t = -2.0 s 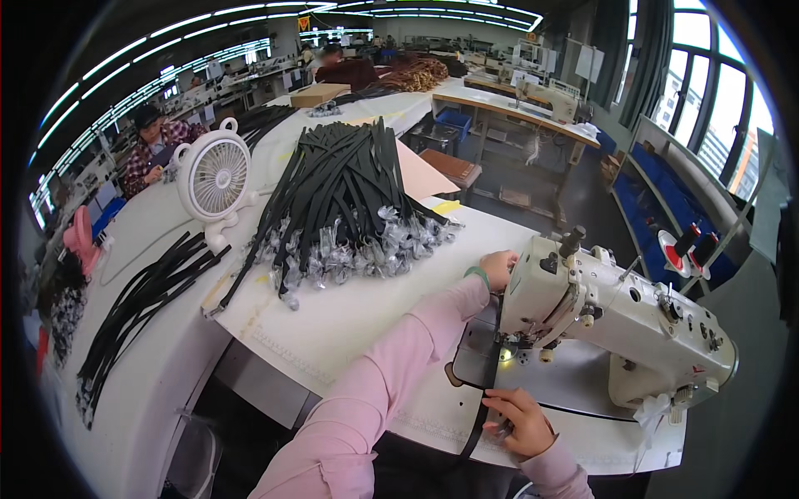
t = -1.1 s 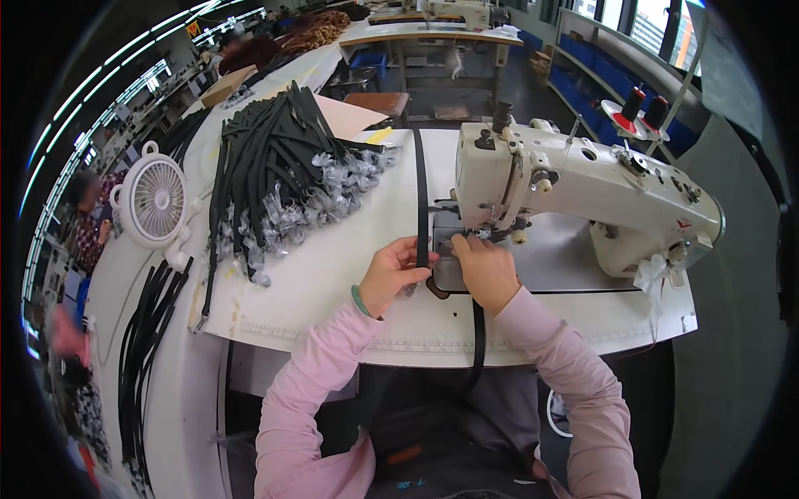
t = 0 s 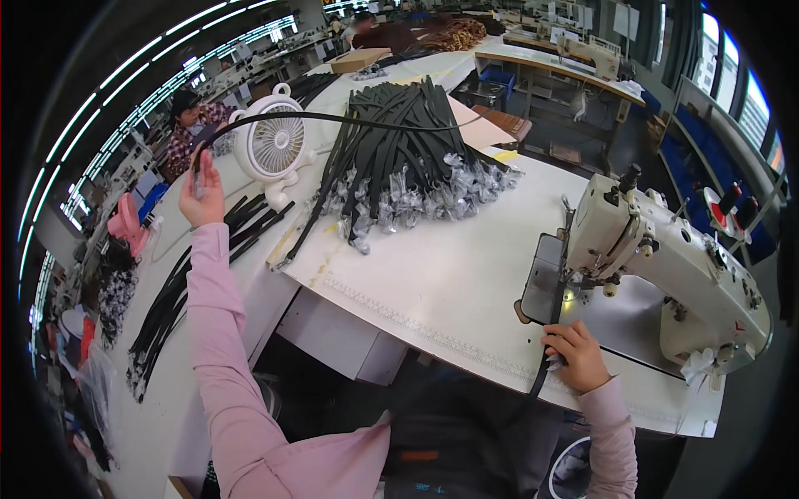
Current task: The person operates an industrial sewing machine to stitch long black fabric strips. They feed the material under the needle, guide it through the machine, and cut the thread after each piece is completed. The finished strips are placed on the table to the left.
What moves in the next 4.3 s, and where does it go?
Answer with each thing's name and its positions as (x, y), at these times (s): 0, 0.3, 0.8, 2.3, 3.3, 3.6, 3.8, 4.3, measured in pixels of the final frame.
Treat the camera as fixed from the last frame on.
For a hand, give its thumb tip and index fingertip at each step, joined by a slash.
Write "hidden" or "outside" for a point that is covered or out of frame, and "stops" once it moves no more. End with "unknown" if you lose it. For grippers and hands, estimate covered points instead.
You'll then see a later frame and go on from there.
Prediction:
black strap with wrapped clasp: (306, 115) (222, 242) stops
black strap with wrapped clasp: (544, 367) (543, 371) (553, 380) (562, 350) (562, 301) (570, 286) stops
left hand: (186, 174)/(194, 158) (140, 285)/(152, 267) (519, 329)/(530, 321) (539, 323)/(554, 302) (547, 331)/(558, 303) (544, 328)/(557, 301) stops

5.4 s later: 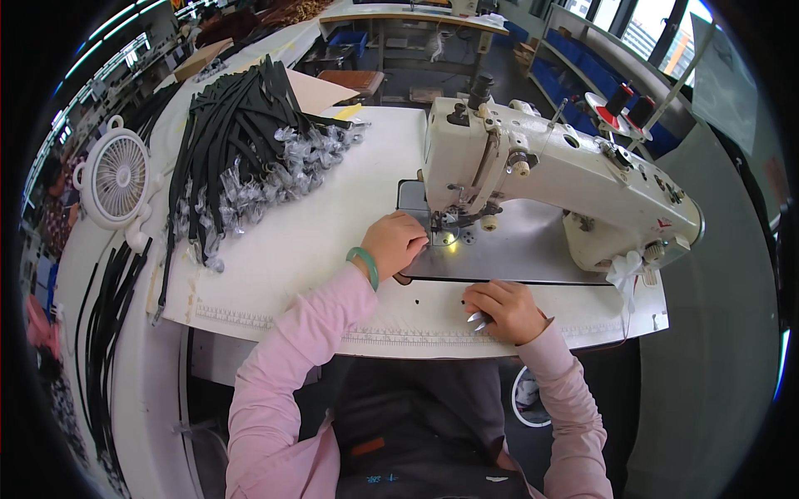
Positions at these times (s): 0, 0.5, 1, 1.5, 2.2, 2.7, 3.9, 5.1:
black strap with wrapped clasp: (424, 218) (415, 179) (424, 177) (373, 165) (364, 164) (370, 161) (362, 166) (387, 216)
thread snips on red cord: (479, 321) hidden hidden hidden hidden hidden hidden (582, 288)
left hand: (421, 244)/(424, 236) (420, 216)/(426, 211) (434, 216)/(434, 215) (426, 233)/(421, 228) (418, 230)/(415, 227) (426, 228)/(423, 224) (420, 227)/(418, 225) (442, 296)/(437, 287)
right hand: (476, 312)/(474, 298) (707, 215)/(709, 208) (701, 235)/(694, 237) (698, 235)/(692, 235) (693, 232)/(685, 231) (698, 242)/(690, 241) (697, 230)/(688, 229) (574, 272)/(573, 274)

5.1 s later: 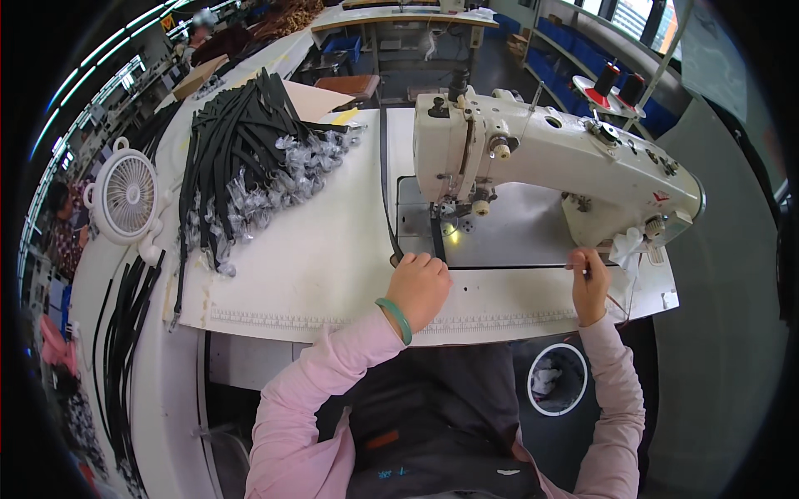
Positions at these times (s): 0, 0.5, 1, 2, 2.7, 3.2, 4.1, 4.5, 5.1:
black strap with wrapped clasp: (387, 212) (392, 325) (455, 360) (453, 318) (451, 284) (449, 277) (444, 252) (439, 239) (438, 235)
thread snips on red cord: (584, 268) (465, 308) (460, 310) (464, 314) (470, 309) (469, 311) (470, 312) (467, 313) (463, 316)
left hand: (446, 285)/(440, 277) (451, 348)/(452, 333) (445, 406)/(447, 389) (435, 268)/(437, 244) (443, 267)/(442, 240) (442, 268)/(443, 240) (443, 267)/(442, 241) (437, 269)/(438, 242) (436, 271)/(436, 243)
right hand: (574, 253)/(574, 256) (464, 301)/(448, 288) (464, 306)/(444, 293) (455, 308)/(447, 299) (464, 303)/(446, 292) (457, 304)/(448, 293) stops

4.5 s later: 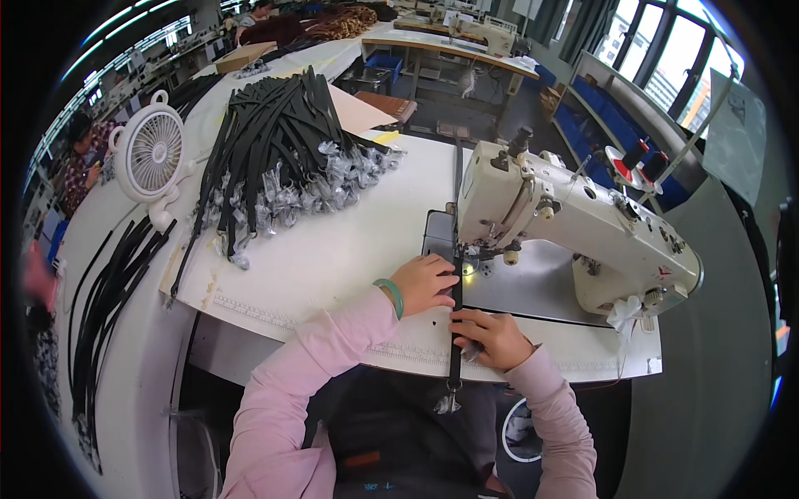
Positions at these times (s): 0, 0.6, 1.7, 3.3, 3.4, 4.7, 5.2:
black strap with wrapped clasp: (458, 277) (461, 272) (462, 256) (456, 256) stops
thread snips on red cord: (472, 351) (468, 353) (481, 316) hidden hidden hidden hidden
left hand: (449, 305)/(455, 279) (448, 306)/(453, 280) (448, 282)/(454, 271) (445, 279)/(450, 272) stops
right hand: (464, 342)/(458, 329) (462, 343)/(457, 330) (487, 315)/(473, 291) (696, 283)/(687, 283) (698, 280)/(690, 280) (703, 279)/(698, 279) (703, 284)/(698, 282)

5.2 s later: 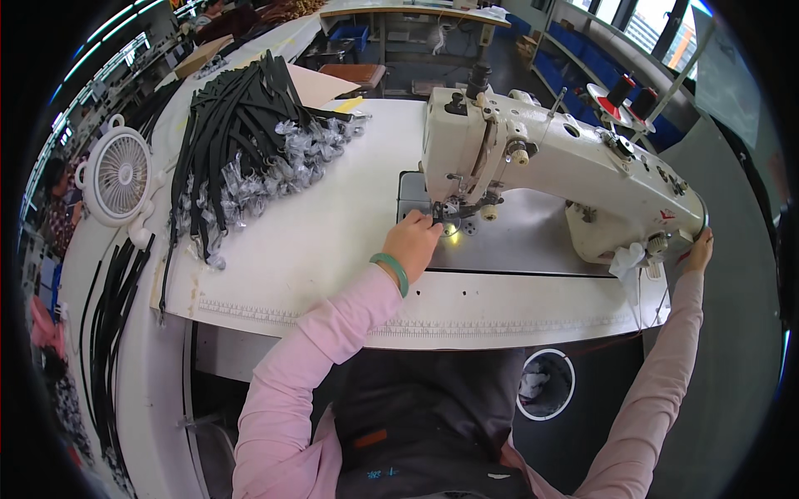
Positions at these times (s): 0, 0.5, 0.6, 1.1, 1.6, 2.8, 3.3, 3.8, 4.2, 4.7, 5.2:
black strap with wrapped clasp: (437, 212) (440, 211) (442, 212) (447, 212) (446, 211) (423, 132) (423, 132) (423, 132) (423, 132) hidden hidden
black strap with wrapped clasp: (172, 231) (172, 231) (172, 231) (172, 231) (172, 231) (172, 231) (242, 279) (409, 362) (417, 364) (418, 332) (394, 328)
thread snips on red cord: hidden hidden hidden hidden hidden hidden (482, 342) (434, 424) (437, 402) (524, 357) hidden
sewing machine handwheel: (704, 217) (708, 225) (710, 223) (716, 230) (715, 228) (709, 225) (709, 225) (709, 225) (709, 225) (709, 225) (708, 218)
left hand: (433, 237)/(439, 231) (432, 236)/(440, 228) (433, 236)/(440, 229) (434, 238)/(437, 235) (437, 235)/(440, 232) (231, 258)/(233, 241) (290, 356)/(288, 350) (391, 252)/(391, 241) (358, 269)/(361, 233) (428, 255)/(429, 228) (425, 242)/(427, 226)
right hand: (712, 230)/(706, 227) (706, 236)/(700, 233) (710, 230)/(703, 229) (700, 241)/(692, 238) (702, 248)/(696, 242) (707, 259)/(704, 254) (468, 334)/(458, 319) (428, 409)/(419, 425) (426, 391)/(419, 400) (529, 332)/(535, 321) (707, 220)/(706, 220)

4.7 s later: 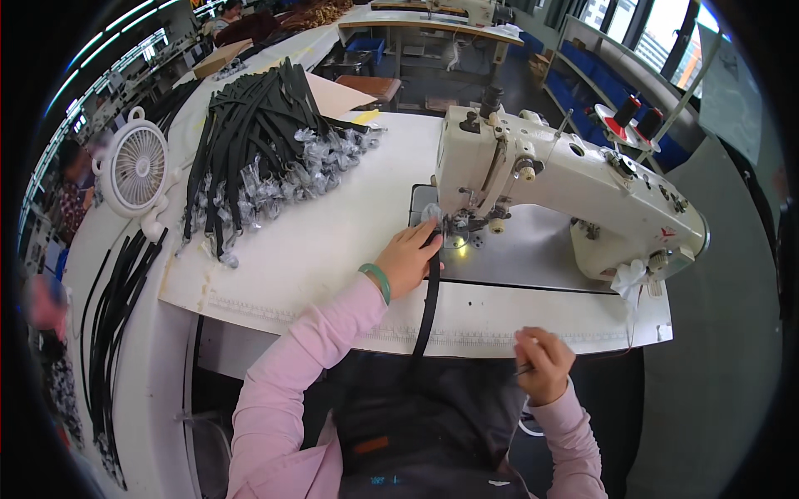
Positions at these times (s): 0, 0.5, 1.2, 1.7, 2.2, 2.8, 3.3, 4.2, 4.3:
black strap with wrapped clasp: (422, 339) (398, 336) (422, 337) (434, 340) (434, 341) (436, 341) (427, 340) (423, 341) (420, 341)
right hand: (530, 343)/(536, 331) (706, 238)/(705, 239) (704, 213)/(702, 218) (698, 264)/(693, 260) (706, 259)/(700, 254) (697, 263)/(692, 262) (708, 235)/(705, 237) (705, 220)/(705, 218) (698, 217)/(698, 216)

